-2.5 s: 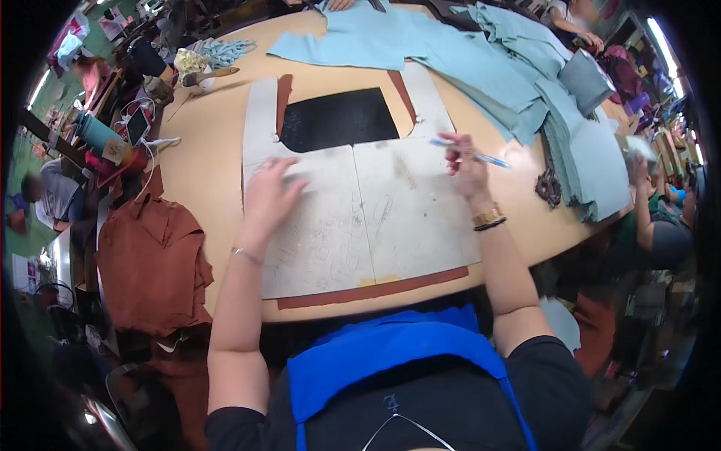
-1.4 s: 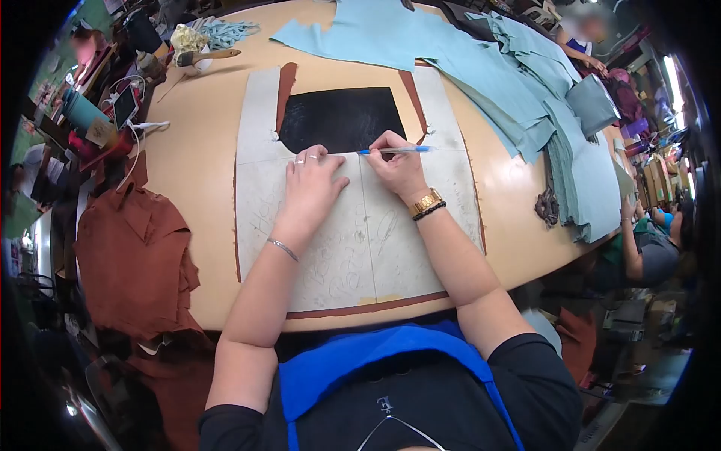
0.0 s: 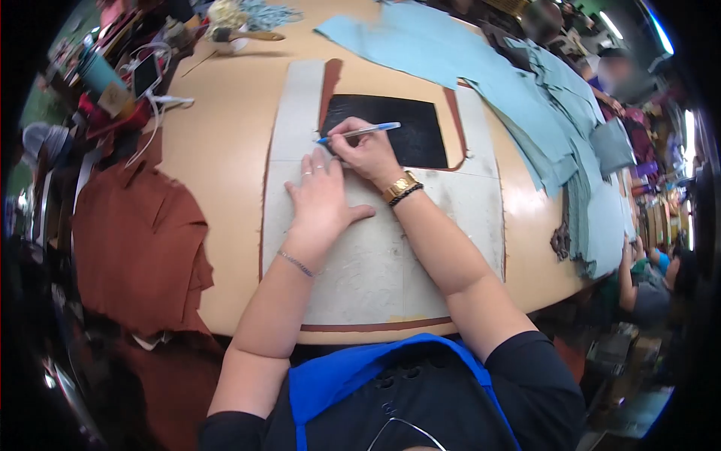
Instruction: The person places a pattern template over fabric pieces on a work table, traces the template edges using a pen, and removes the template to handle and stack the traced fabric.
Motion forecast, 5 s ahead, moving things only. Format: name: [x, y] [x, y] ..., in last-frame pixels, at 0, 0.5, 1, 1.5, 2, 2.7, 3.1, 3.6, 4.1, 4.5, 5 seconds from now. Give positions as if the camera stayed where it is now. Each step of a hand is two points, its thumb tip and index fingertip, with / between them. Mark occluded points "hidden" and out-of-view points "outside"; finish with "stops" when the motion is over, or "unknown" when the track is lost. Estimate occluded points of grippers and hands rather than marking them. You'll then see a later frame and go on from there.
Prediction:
blue ballpoint pen: [359, 132] [494, 154] [500, 164] [500, 165] [511, 219] [557, 240] [579, 250] [501, 225] [497, 224] stops
grey cardboard pattern template: [389, 235] [389, 235] [389, 235] [389, 235] [399, 229] [499, 177] [559, 174] stops
rust-brown fabric piece: [383, 326] [383, 326] [383, 326] [383, 326] [383, 326] [366, 251] [389, 230] [157, 316] [192, 388] stops
left hand: [366, 213]/[328, 160] [358, 210]/[332, 158] [359, 210]/[334, 158] [357, 209]/[334, 159] [312, 194]/[280, 139] [326, 204]/[286, 150] [316, 174]/[302, 164] [103, 381]/[101, 373] [124, 372]/[111, 371] [175, 240]/[141, 221] [139, 176]/[123, 173]
right hand: [333, 137]/[332, 138] [475, 145]/[473, 143] [481, 160]/[480, 160] [481, 159]/[480, 159] [497, 211]/[502, 202] [603, 231]/[605, 220] [594, 241]/[595, 226] [487, 218]/[492, 199] [483, 219]/[487, 201] stops

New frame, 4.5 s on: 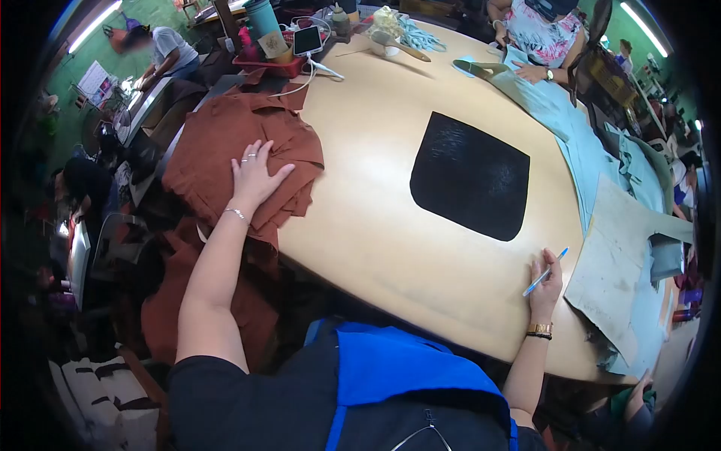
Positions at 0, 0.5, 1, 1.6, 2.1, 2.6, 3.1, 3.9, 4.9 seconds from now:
black smartphone: [308, 41] [308, 41] [308, 41] [308, 41] [312, 40] [292, 24] [278, 54] [299, 41] [300, 42]
white charging cable: [324, 69] [324, 69] [322, 69] [318, 69] [325, 75] [309, 76] [339, 75] [334, 49] [337, 50]
left hand: [290, 168]/[267, 141] [281, 108]/[267, 100] [293, 75]/[291, 75] [276, 66]/[265, 69] [321, 58]/[290, 47] [302, 35]/[301, 41] [307, 37]/[306, 44] [309, 19]/[321, 27] [308, 129]/[313, 130]

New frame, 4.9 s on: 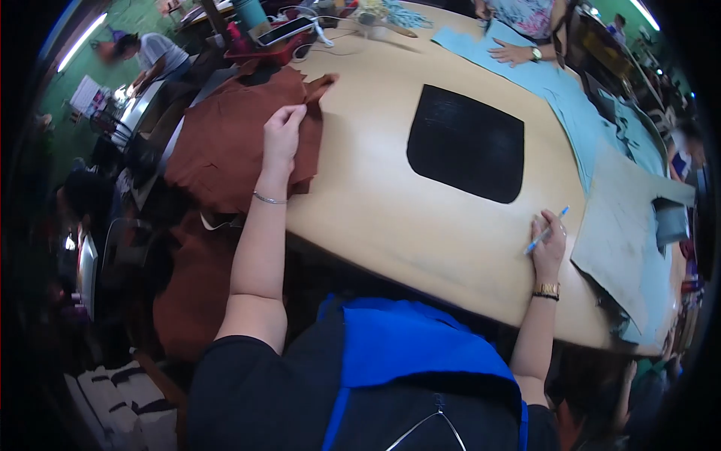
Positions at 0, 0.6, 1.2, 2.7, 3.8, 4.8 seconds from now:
blue ballpoint pen: [546, 230] [508, 257] [597, 290] [522, 300] [673, 270] [568, 260]
grey cardboard pattern template: [617, 229] [617, 229] [617, 229] [617, 229] [652, 205] [462, 223]
rust-brown fabric piece: [242, 141] [429, 191] [454, 257] [450, 210] [534, 133] [534, 133]
left hand: [302, 107]/[306, 108] [418, 245]/[412, 234] [344, 226]/[356, 211] [365, 226]/[384, 220] [389, 218]/[389, 221] [374, 184]/[366, 164]
right hand: [537, 224]/[546, 212] [483, 260]/[499, 236] [580, 273]/[586, 263] [516, 293]/[520, 289] [679, 236]/[681, 233] [558, 241]/[565, 230]

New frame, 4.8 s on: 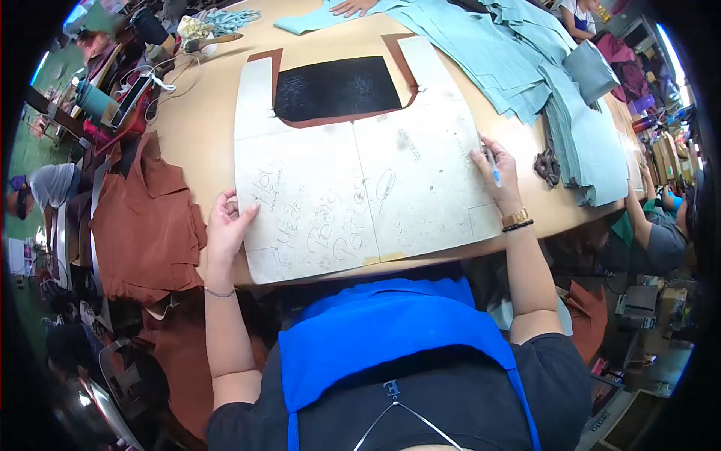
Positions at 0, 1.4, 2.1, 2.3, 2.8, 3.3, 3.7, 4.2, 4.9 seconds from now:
blue ballpoint pen: [492, 165] [473, 154] [483, 158] [483, 164] [479, 158] [458, 126] [393, 105] [384, 111] [305, 91]
left hand: [255, 202]/[242, 186] [255, 197]/[239, 180] [255, 196]/[239, 181] [252, 196]/[239, 182] [253, 197]/[241, 179] [327, 140]/[323, 116] [337, 139]/[334, 118] [331, 145]/[322, 127] [318, 156]/[290, 127]
right hand: [471, 153]/[475, 137] [458, 155]/[467, 142] [465, 155]/[467, 144] [466, 153]/[470, 143] [464, 154]/[469, 146] [445, 111]/[434, 108] [371, 105]/[372, 106] [364, 113]/[366, 115] [287, 99]/[289, 101]

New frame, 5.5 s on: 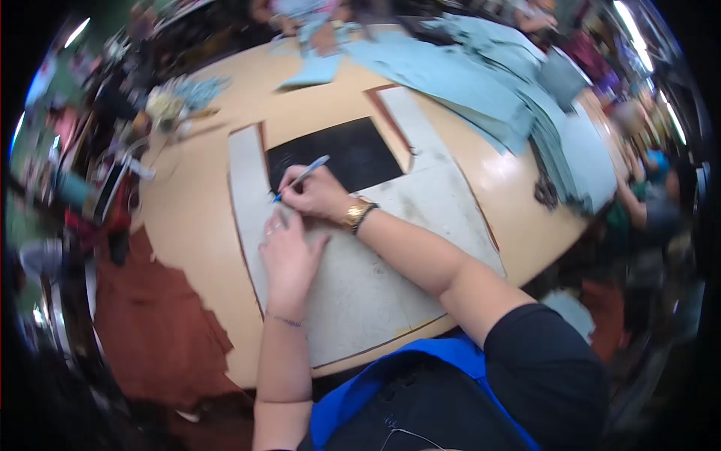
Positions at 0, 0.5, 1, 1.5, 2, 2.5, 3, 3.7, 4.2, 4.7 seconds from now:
blue ballpoint pen: [301, 178] [448, 145] [447, 144] [411, 140] [298, 177] [312, 164] [300, 178] [302, 177] [486, 214] [510, 211]
left hand: [321, 237]/[294, 216] [293, 225]/[287, 215] [292, 221]/[287, 214] [279, 216]/[255, 198] [281, 216]/[240, 193] [213, 219]/[238, 206] [213, 231]/[244, 229] [214, 231]/[249, 233] [227, 205]/[242, 202] [255, 220]/[226, 215]
right hand: [285, 192]/[287, 191] [431, 146]/[432, 149] [428, 148]/[430, 152] [388, 141]/[386, 141] [283, 192]/[285, 191] [289, 176]/[290, 175] [281, 194]/[283, 192] [284, 192]/[287, 192] [473, 206]/[472, 201] [489, 205]/[485, 195]

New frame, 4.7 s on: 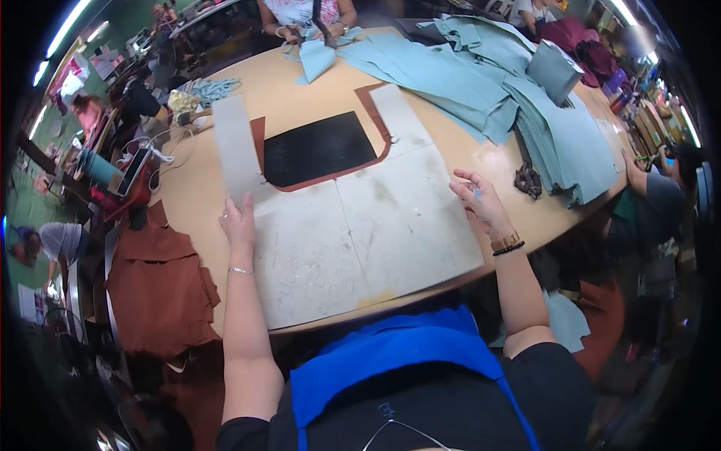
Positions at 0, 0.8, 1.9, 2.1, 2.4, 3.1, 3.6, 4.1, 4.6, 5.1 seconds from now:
blue ballpoint pen: [477, 193] [539, 181] [438, 198] [438, 198] [437, 197] [390, 263] [439, 206] [381, 211] [367, 240] [528, 169]
grey cardboard pattern template: [351, 231] [492, 139] stops
rust-brown fabric piece: [332, 177] [253, 260] [199, 406] stops
rust-brown fabric piece: [158, 288] [158, 288] [159, 286] [162, 290] [182, 267] [308, 228] [325, 221] [358, 221] [345, 227] [391, 215]
left hand: [248, 195]/[228, 192] [172, 262]/[174, 261] [187, 321]/[178, 313] [163, 302]/[165, 309] [243, 210]/[247, 219] [352, 284]/[343, 276] [304, 289]/[314, 276] [403, 286]/[340, 203] [369, 247]/[353, 216] [282, 254]/[288, 246]
right hand: [452, 186]/[452, 178] [537, 160]/[545, 145] [421, 203]/[421, 180] [422, 203]/[422, 180] [422, 203]/[424, 182] [381, 283]/[374, 260] [424, 212]/[416, 201] [369, 230]/[382, 224] [363, 250]/[360, 249] [484, 174]/[497, 162]

